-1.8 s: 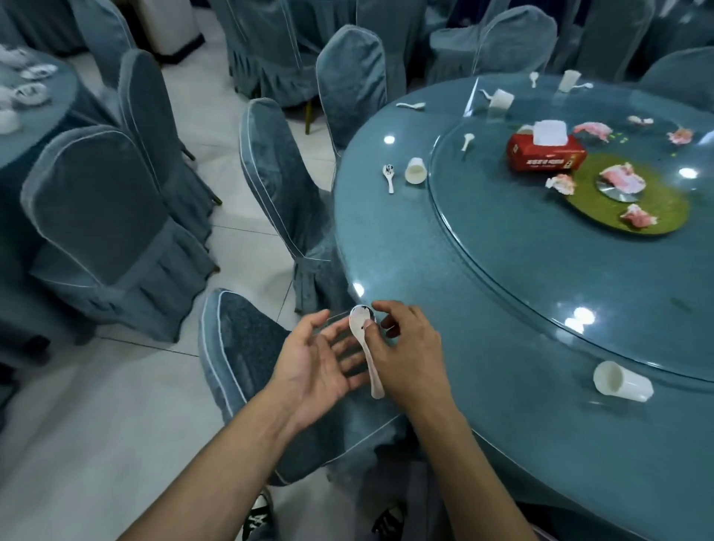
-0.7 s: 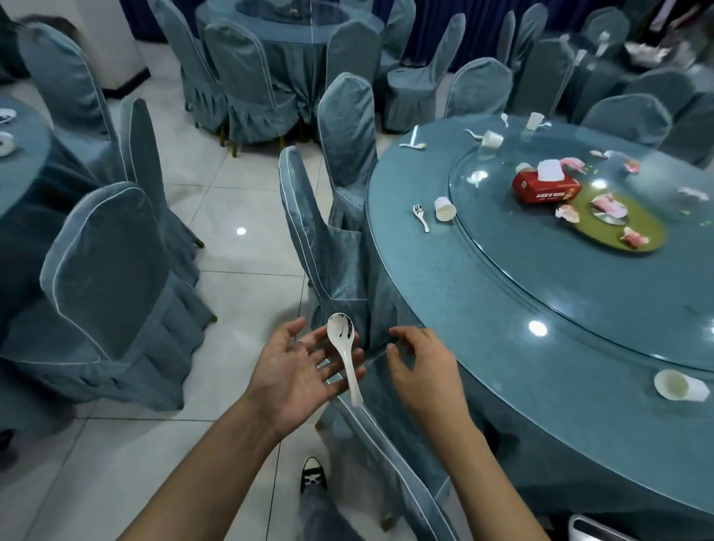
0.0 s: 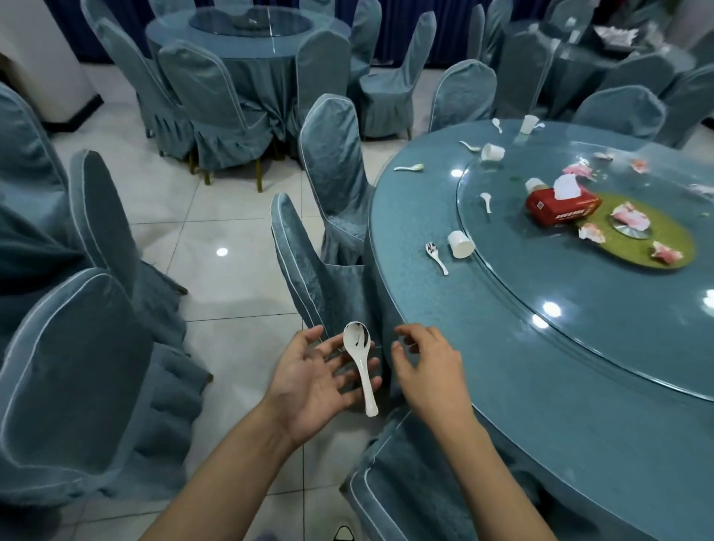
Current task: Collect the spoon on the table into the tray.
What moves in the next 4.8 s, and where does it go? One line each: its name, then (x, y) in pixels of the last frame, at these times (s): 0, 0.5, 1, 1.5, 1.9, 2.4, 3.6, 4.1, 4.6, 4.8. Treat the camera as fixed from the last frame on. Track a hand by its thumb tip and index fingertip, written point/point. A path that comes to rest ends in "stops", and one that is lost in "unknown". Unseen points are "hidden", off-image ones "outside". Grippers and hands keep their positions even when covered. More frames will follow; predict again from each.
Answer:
white soup spoon with dark streaks: (361, 361) (336, 280) (335, 240) (373, 226) (394, 225) (404, 228) (396, 220) (383, 211) (379, 206) (379, 203)
white soup spoon with dark sauce stains: (436, 257) (436, 257) (436, 257) (436, 257) (436, 257) (435, 256) (418, 243) (409, 220) (392, 209) (388, 210)
left hand: (329, 332)/(360, 339) (314, 248)/(340, 265) (324, 212)/(345, 231) (366, 199)/(382, 218) (388, 202)/(401, 218) (397, 204)/(408, 225) (392, 201)/(403, 215) (383, 192)/(393, 207) (384, 186)/(389, 194) (380, 188)/(388, 201)
right hand: (396, 344)/(394, 333) (368, 285)/(371, 279) (371, 260)/(376, 258) (410, 245)/(414, 245) (429, 247)/(434, 248) (437, 258)/(445, 257) (415, 241)/(418, 242) (413, 213)/(412, 212) (386, 201)/(386, 206) (382, 203)/(383, 210)

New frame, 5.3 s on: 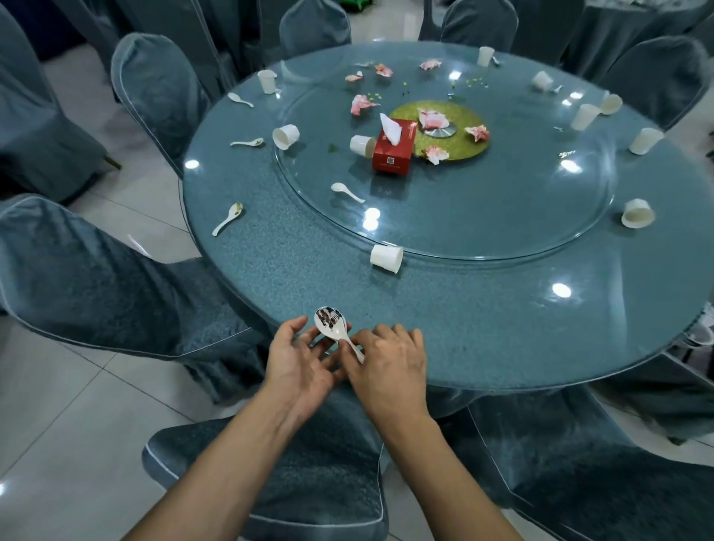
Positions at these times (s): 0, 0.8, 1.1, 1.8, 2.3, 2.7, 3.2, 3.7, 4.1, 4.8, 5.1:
white soup spoon with dark sauce stains: (338, 331) (255, 301) (229, 294) (182, 279) (144, 233) (129, 208) (154, 194) (178, 198) (183, 201) (223, 193) hidden
white soup spoon with green food bits: (229, 219) (229, 219) (229, 219) (229, 219) (229, 219) (229, 219) (229, 219) (229, 214) (238, 218) (244, 188) (248, 189)
left hand: (310, 319)/(338, 321) (230, 279)/(255, 286) (208, 274)/(235, 282) (156, 254)/(188, 262) (127, 209)/(155, 221) (110, 184)/(141, 196) (137, 171)/(161, 181) (160, 175)/(186, 189) (165, 179)/(190, 192) (211, 174)/(228, 183) (231, 170)/(247, 178)
right hand: (343, 345)/(357, 352) (251, 317)/(268, 316) (221, 311)/(240, 313) (227, 278)/(240, 279) (192, 246)/(201, 250) (175, 220)/(188, 225) (203, 200)/(217, 206) (217, 207)/(232, 215) (228, 215)/(237, 222) (236, 184)/(241, 193) (243, 186)/(246, 192)

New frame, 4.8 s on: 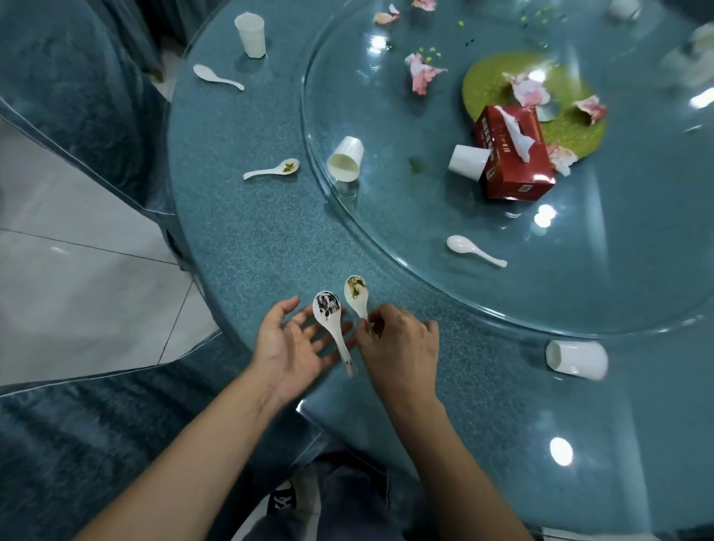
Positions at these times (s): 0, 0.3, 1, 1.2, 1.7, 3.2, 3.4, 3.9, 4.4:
white soup spoon with dark streaks: hidden hidden (404, 307) (414, 299) (416, 283) (336, 395) (321, 433) hidden hidden
white soup spoon with green food bits: (359, 302) (367, 303) (397, 299) (408, 292) (409, 278) hidden hidden hidden hidden
white soup spoon with a green streak: (473, 250) (473, 250) (473, 250) (473, 250) (476, 249) (338, 363) (321, 403) (255, 447) (143, 516)
left hand: (305, 299)/(333, 303) (338, 283)/(365, 287) (381, 269)/(402, 278) (391, 262)/(413, 271) (393, 248)/(416, 258) (296, 351)/(327, 358) (277, 384)/(315, 387) (193, 434)/(253, 419) (16, 540)/(131, 487)
right hand: (364, 314)/(372, 324) (377, 317)/(382, 324) (455, 281)/(459, 290) (476, 269)/(481, 273) (487, 254)/(488, 246) (351, 387)/(348, 378) (326, 428)/(331, 416) (298, 444)/(300, 429) (226, 485)/(229, 437)

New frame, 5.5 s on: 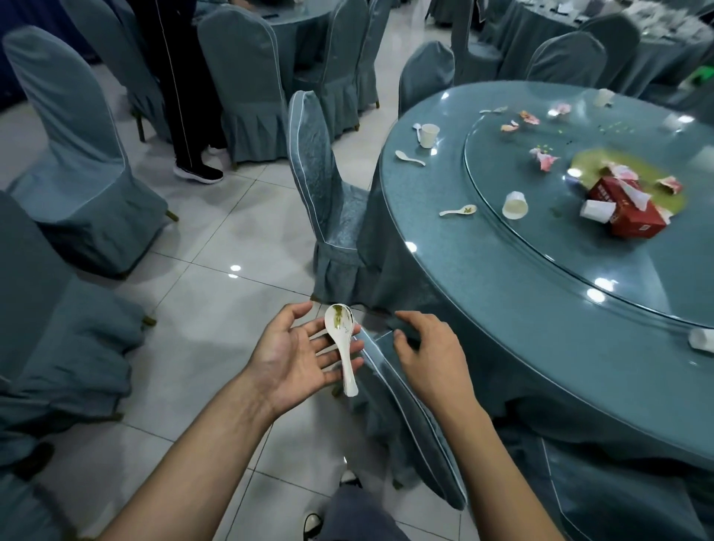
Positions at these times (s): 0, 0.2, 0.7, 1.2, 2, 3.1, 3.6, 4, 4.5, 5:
white soup spoon with a green streak: (343, 342) (322, 327) (318, 254) (339, 207) (338, 166) (412, 156) (421, 164) (424, 164) (422, 153) hidden
white soup spoon with green food bits: (460, 211) (460, 211) (460, 211) (460, 211) (460, 211) (460, 211) (458, 212) (455, 203) (433, 148) (408, 151)
left hand: (314, 310)/(344, 322) (296, 294)/(325, 307) (301, 222)/(323, 240) (328, 179)/(347, 201) (337, 143)/(349, 162) (414, 135)/(420, 158) (423, 145)/(429, 165) (423, 147)/(431, 164) (419, 138)/(427, 149) (403, 133)/(413, 143)
right hand: (399, 332)/(398, 315) (377, 314)/(377, 296) (364, 247)/(365, 238) (376, 218)/(380, 215) (365, 184)/(370, 184) (443, 185)/(446, 191) (451, 202)/(455, 213) (448, 200)/(447, 208) (428, 145)/(430, 152) (406, 144)/(410, 152)

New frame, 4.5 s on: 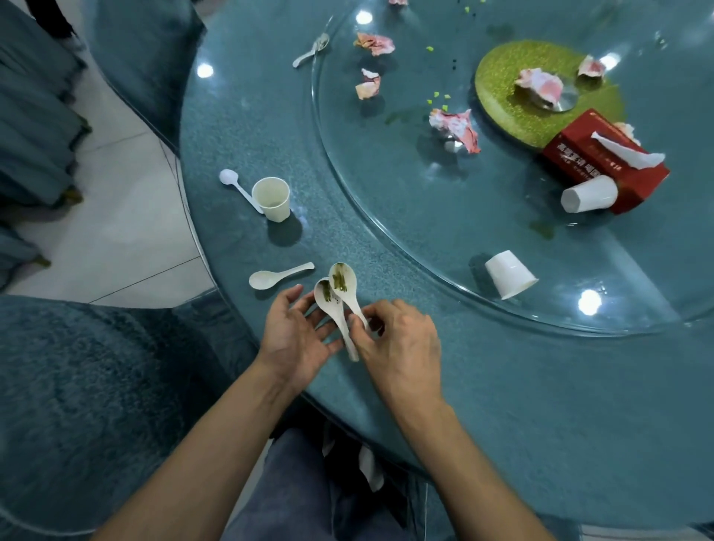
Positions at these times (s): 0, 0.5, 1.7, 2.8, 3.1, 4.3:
white soup spoon with green food bits: (348, 292) (299, 317) (247, 332) (270, 324) hidden hidden
plain white soup spoon: (278, 276) (278, 276) (276, 279) (271, 308) (274, 323) (86, 394)
left hand: (305, 290)/(333, 292) (264, 300)/(296, 296) (206, 317)/(242, 310) (234, 312)/(269, 306) (240, 312)/(275, 305) (17, 353)/(96, 361)
right hand: (350, 318)/(360, 323) (298, 333)/(315, 336) (287, 274)/(285, 275) (289, 326)/(288, 323) (292, 342)/(289, 342) (168, 369)/(165, 365)

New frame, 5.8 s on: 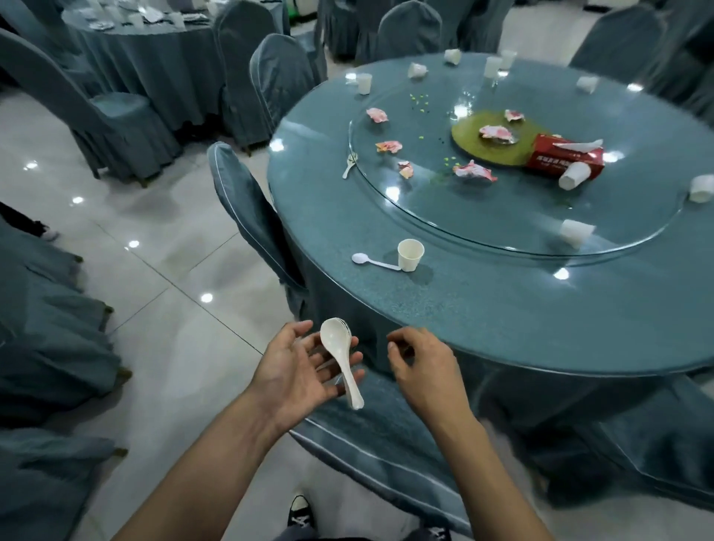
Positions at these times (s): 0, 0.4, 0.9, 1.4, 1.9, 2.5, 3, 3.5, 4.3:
plain white soup spoon: (341, 356) (292, 352) (294, 324) (278, 265) (235, 225) (261, 218) (291, 214) (294, 214) (298, 214)
left hand: (312, 327)/(341, 336) (269, 319)/(302, 333) (273, 292)/(305, 307) (260, 234)/(287, 253) (227, 197)/(251, 221) (255, 191)/(274, 214) (286, 190)/(303, 210) (289, 190)/(305, 210) (294, 192)/(309, 211)
right hand: (387, 344)/(384, 340) (348, 344)/(346, 339) (348, 316)/(347, 311) (326, 273)/(326, 271) (280, 244)/(282, 243) (322, 249)/(326, 247) (353, 261)/(358, 255) (353, 265)/(358, 260) (355, 260)/(368, 260)

